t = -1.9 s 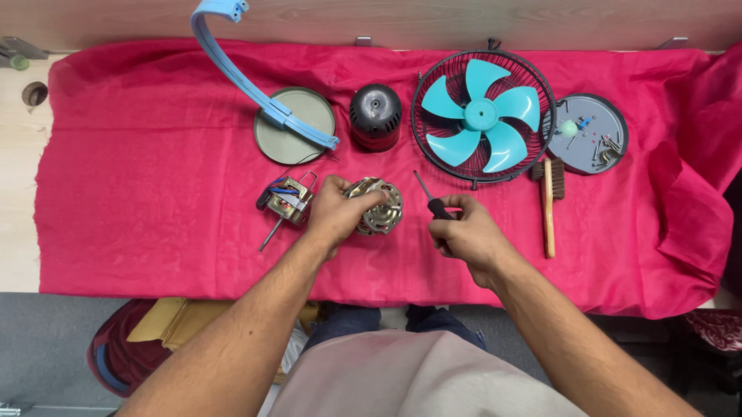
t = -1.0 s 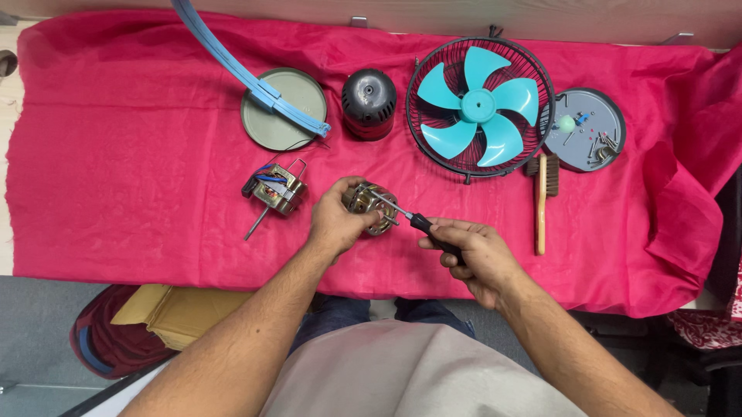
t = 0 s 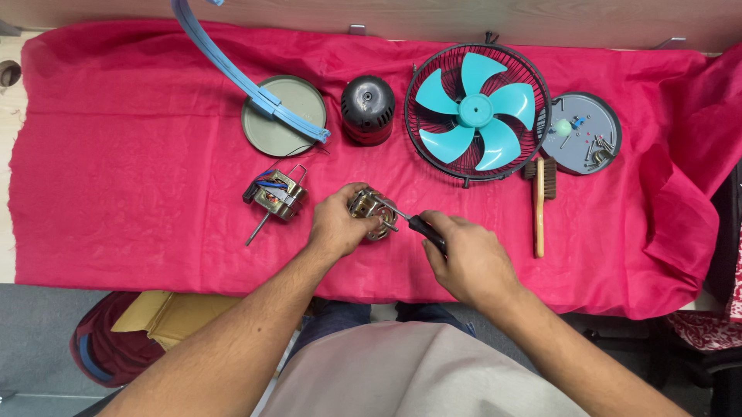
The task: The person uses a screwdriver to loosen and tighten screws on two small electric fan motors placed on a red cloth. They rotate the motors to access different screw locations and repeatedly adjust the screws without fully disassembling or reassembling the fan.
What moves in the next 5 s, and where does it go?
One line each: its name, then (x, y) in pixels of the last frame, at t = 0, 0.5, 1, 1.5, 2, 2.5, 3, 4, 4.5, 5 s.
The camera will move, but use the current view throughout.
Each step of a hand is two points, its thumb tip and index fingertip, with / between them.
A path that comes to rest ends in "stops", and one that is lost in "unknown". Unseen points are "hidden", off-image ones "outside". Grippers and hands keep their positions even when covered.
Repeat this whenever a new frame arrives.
black-handled screwdriver: (417, 224) (422, 218) (425, 215) (431, 210) (434, 214) (427, 211) (421, 216) (420, 220) (422, 216) (414, 216)
right hand: (427, 242)/(425, 219) (443, 234)/(433, 216) (448, 214)/(438, 209) (441, 212)/(439, 208) (442, 233)/(439, 205) (446, 223)/(440, 216) (447, 213)/(429, 213) (451, 208)/(433, 222) (437, 224)/(448, 209) (415, 221)/(436, 202)

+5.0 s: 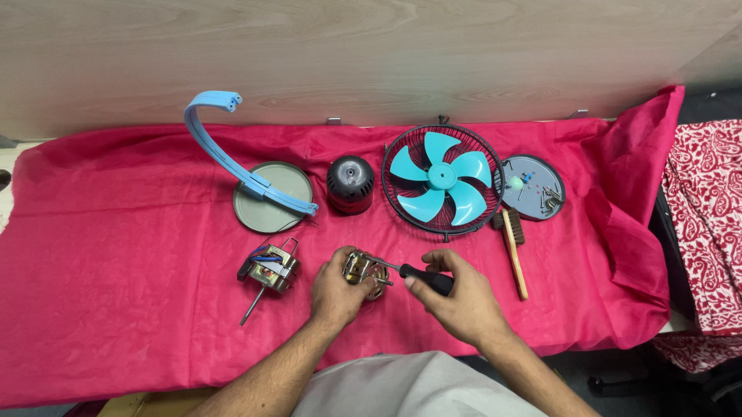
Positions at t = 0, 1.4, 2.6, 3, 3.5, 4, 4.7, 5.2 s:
round metal fan motor: (365, 275) (355, 273) (349, 274) stops
left hand: (373, 281)/(352, 249) (363, 279)/(340, 251) (358, 284)/(330, 254) (361, 283)/(330, 256) (360, 292)/(334, 257) stops
right hand: (412, 276)/(425, 258) (419, 283)/(415, 257) (413, 257)/(408, 265) (418, 282)/(402, 254) (426, 254)/(414, 255) (416, 275)/(407, 269) (416, 278)/(409, 260) (416, 271)/(411, 257)

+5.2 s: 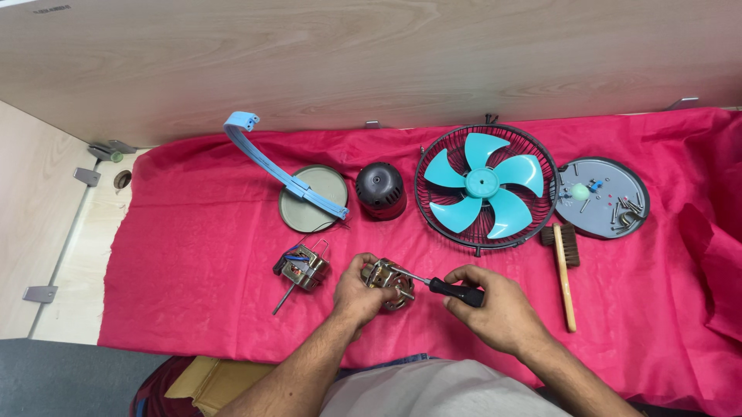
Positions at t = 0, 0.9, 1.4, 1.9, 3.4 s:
right hand: (445, 293)/(447, 276) (447, 305)/(449, 287) (450, 295)/(445, 283) (457, 292)/(450, 275) (462, 275)/(450, 288)

